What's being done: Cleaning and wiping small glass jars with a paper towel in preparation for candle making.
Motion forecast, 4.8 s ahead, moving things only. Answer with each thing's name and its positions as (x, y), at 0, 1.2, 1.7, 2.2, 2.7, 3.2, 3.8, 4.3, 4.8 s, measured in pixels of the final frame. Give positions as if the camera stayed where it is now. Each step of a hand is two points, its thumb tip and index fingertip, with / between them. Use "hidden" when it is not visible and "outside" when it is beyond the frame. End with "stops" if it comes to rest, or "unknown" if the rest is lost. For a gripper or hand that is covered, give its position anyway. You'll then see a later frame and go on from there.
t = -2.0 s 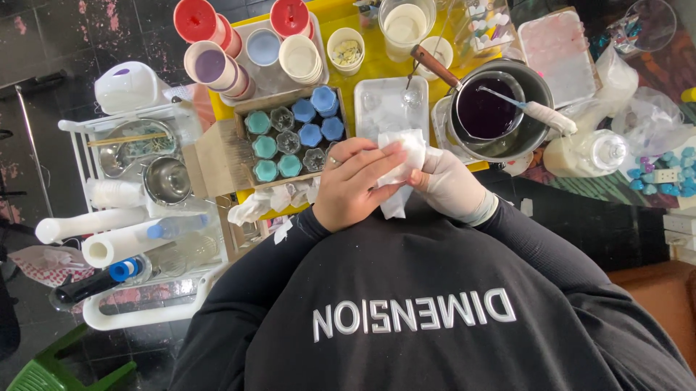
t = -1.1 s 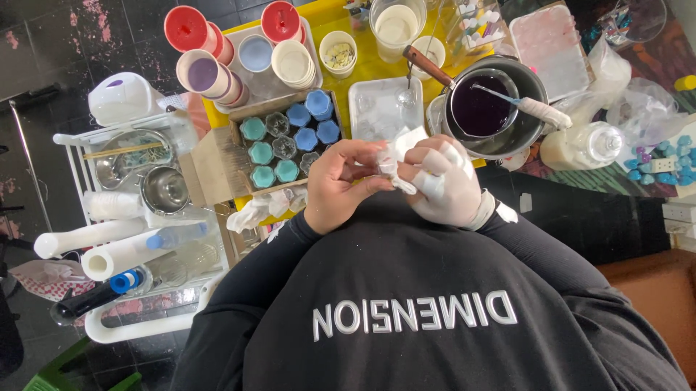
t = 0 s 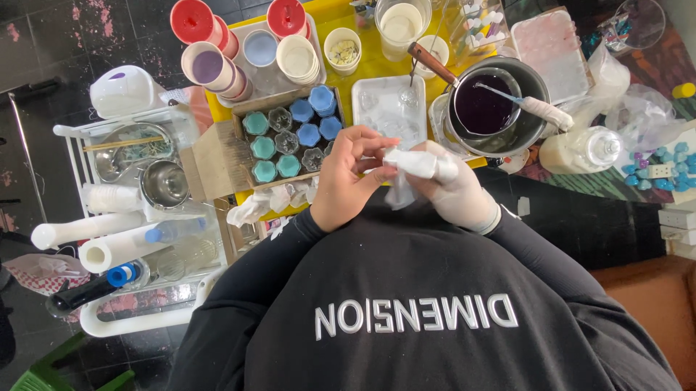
white paper towel: (407, 169) (411, 182) (424, 160) (414, 177) (457, 177) (488, 195) (483, 191) (468, 190) (409, 139)
small clear glass jar: (376, 159) (385, 164) (390, 159) (401, 163) (378, 137) hidden hidden hidden hidden
small clear glass jar: hidden hidden hidden hidden hidden hidden hidden (409, 101) (390, 154)
left hand: (392, 173)/(376, 138) (398, 180)/(383, 147) (396, 172)/(382, 138) (406, 179)/(405, 148) (377, 140)/(384, 133) (393, 110)/(384, 117) (412, 102)/(413, 97) (417, 109)/(414, 106) (400, 167)/(396, 160)
right hand: (407, 182)/(397, 170) (422, 187)/(411, 178) (434, 171)/(427, 166) (422, 190)/(412, 178) (462, 177)/(448, 165) (498, 198)/(489, 185) (491, 198)/(484, 186) (473, 191)/(464, 180) (429, 143)/(408, 129)

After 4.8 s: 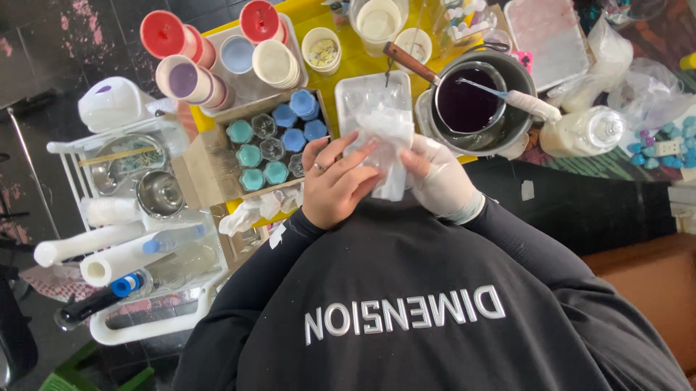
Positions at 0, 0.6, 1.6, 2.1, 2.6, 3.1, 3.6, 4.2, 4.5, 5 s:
white paper towel: (388, 146) (402, 136) (392, 171) (387, 163) (381, 161) (382, 188) (393, 156) (414, 156) (401, 178) (498, 180)
small clear glass jar: (368, 163) (343, 166) (366, 170) (368, 173) (370, 175) (366, 187) (363, 167) (380, 179) hidden hidden
left hand: (379, 176)/(373, 170) (356, 175)/(329, 155) (388, 190)/(377, 151) (380, 185)/(374, 158) (378, 189)/(372, 162) (375, 205)/(366, 179) (369, 180)/(365, 152) (384, 194)/(385, 159) (391, 192)/(387, 161) (401, 118)/(401, 91)
right hand: (408, 149)/(387, 135) (399, 147)/(393, 143) (386, 190)/(387, 176) (409, 186)/(382, 185) (393, 195)/(377, 179) (384, 195)/(377, 196) (408, 165)/(401, 160) (431, 148)/(420, 134) (418, 170)/(395, 159) (519, 185)/(507, 158)

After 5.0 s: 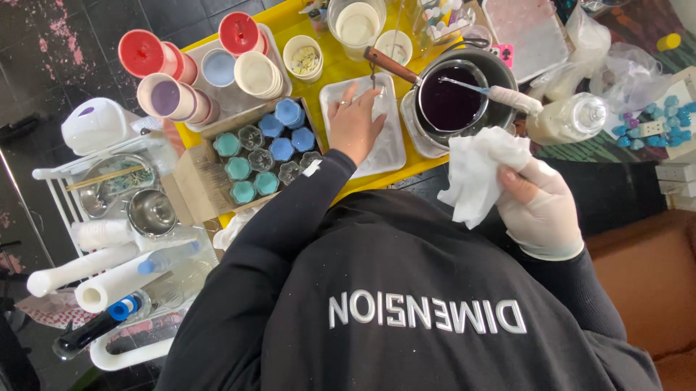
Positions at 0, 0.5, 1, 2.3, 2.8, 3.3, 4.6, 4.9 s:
white paper towel: (480, 171) (481, 179) (458, 172) (411, 140) (390, 158) (401, 183) (394, 177) (399, 159)
small clear glass jar: hidden hidden (372, 128) (379, 166) (371, 172) (378, 185) (376, 179) (371, 178)
left hand: (382, 117)/(379, 90) (392, 124)/(386, 113) (385, 127)/(379, 127) (392, 180)/(370, 160) (385, 183)/(376, 158) (396, 198)/(393, 172) (387, 195)/(385, 167) (381, 192)/(381, 167)
right hand: (501, 174)/(486, 148) (509, 177)/(494, 152) (483, 169)/(463, 148) (420, 140)/(418, 125) (399, 180)/(399, 175) (412, 193)/(400, 188) (403, 183)/(394, 177) (405, 190)/(391, 186)

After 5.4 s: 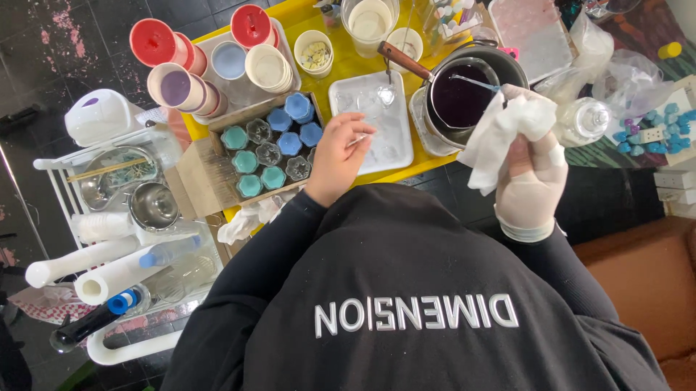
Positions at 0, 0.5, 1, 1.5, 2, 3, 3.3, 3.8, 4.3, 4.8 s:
white paper towel: (502, 133) (490, 158) (478, 155) (472, 155) (480, 158) (430, 151) (393, 151) (393, 165) (380, 159) (394, 171)
small clear glass jar: hidden hidden hidden hidden (385, 103) (366, 164) (375, 172) (367, 186) (356, 169) (368, 175)
left hand: (366, 139)/(372, 128) (392, 131)/(388, 129) (373, 128)/(374, 120) (377, 135)/(382, 117) (381, 112)/(390, 107) (377, 153)/(370, 155) (385, 178)/(374, 179) (388, 201)/(359, 188) (373, 181)/(337, 124) (386, 192)/(352, 145)
right hand: (520, 129)/(503, 118) (505, 158)/(501, 137) (492, 156)/(488, 134) (486, 154)/(481, 132) (494, 159)/(488, 137) (442, 149)/(435, 133) (402, 160)/(383, 135) (393, 165)/(382, 155) (391, 181)/(379, 171) (389, 187)/(386, 177)

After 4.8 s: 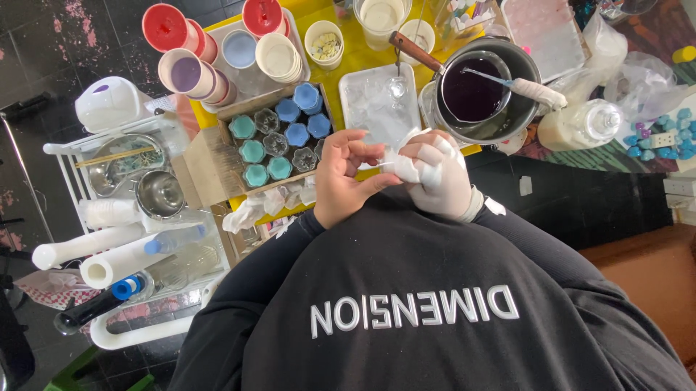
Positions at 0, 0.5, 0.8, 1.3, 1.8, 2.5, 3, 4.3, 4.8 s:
white paper towel: (401, 161) (399, 163) (401, 167) (391, 173) (467, 165) (465, 169) (448, 164) (419, 144) (413, 145)
small clear glass jar: (375, 164) (369, 162) (376, 157) (377, 148) (365, 132) hidden hidden hidden hidden
small clear glass jar: hidden hidden hidden hidden hidden hidden hidden (396, 163) (377, 157)
left hand: (392, 182)/(360, 133) (397, 180)/(368, 151) (381, 158)/(360, 132) (380, 158)/(368, 134) (380, 135)/(368, 128) (353, 120)/(351, 117) (347, 123)/(350, 120) (409, 180)/(394, 163) (390, 174)/(371, 144)
right hand: (396, 177)/(393, 166) (408, 167)/(390, 159) (395, 176)/(384, 158) (396, 182)/(393, 174) (467, 166)/(460, 159) (462, 170)/(455, 162) (446, 165)/(439, 153) (408, 153)/(401, 133) (412, 167)/(407, 152)

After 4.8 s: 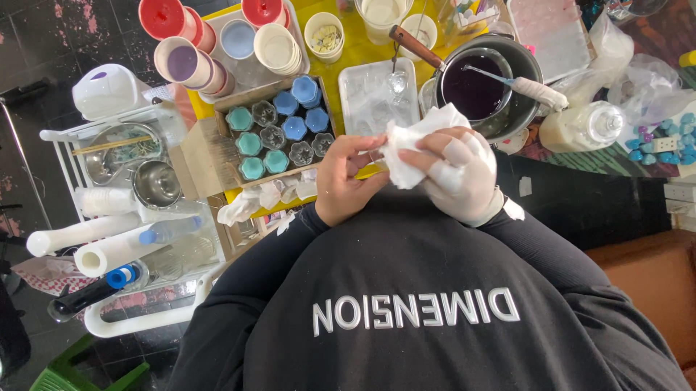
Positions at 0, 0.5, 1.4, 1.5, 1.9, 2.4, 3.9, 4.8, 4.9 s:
white paper towel: (413, 146) (400, 157) (406, 155) (400, 151) (389, 147) (383, 161) (465, 172) (448, 159) (437, 149)
small clear glass jar: (376, 156) (374, 168) (378, 160) (373, 159) (363, 158) (358, 163) hidden hidden hidden
left hand: (389, 174)/(371, 143) (391, 180)/(375, 148) (394, 185)/(371, 124) (395, 182)/(374, 127) (383, 169)/(358, 124) (373, 184)/(359, 133) (367, 113)/(360, 109) (353, 127)/(347, 128) (358, 128)/(352, 129)
right hand: (411, 168)/(407, 153) (407, 178)/(395, 168) (418, 184)/(407, 164) (413, 184)/(397, 159) (407, 181)/(385, 155) (410, 185)/(385, 176) (476, 174)/(468, 164) (458, 163)/(449, 152) (449, 150)/(438, 138)

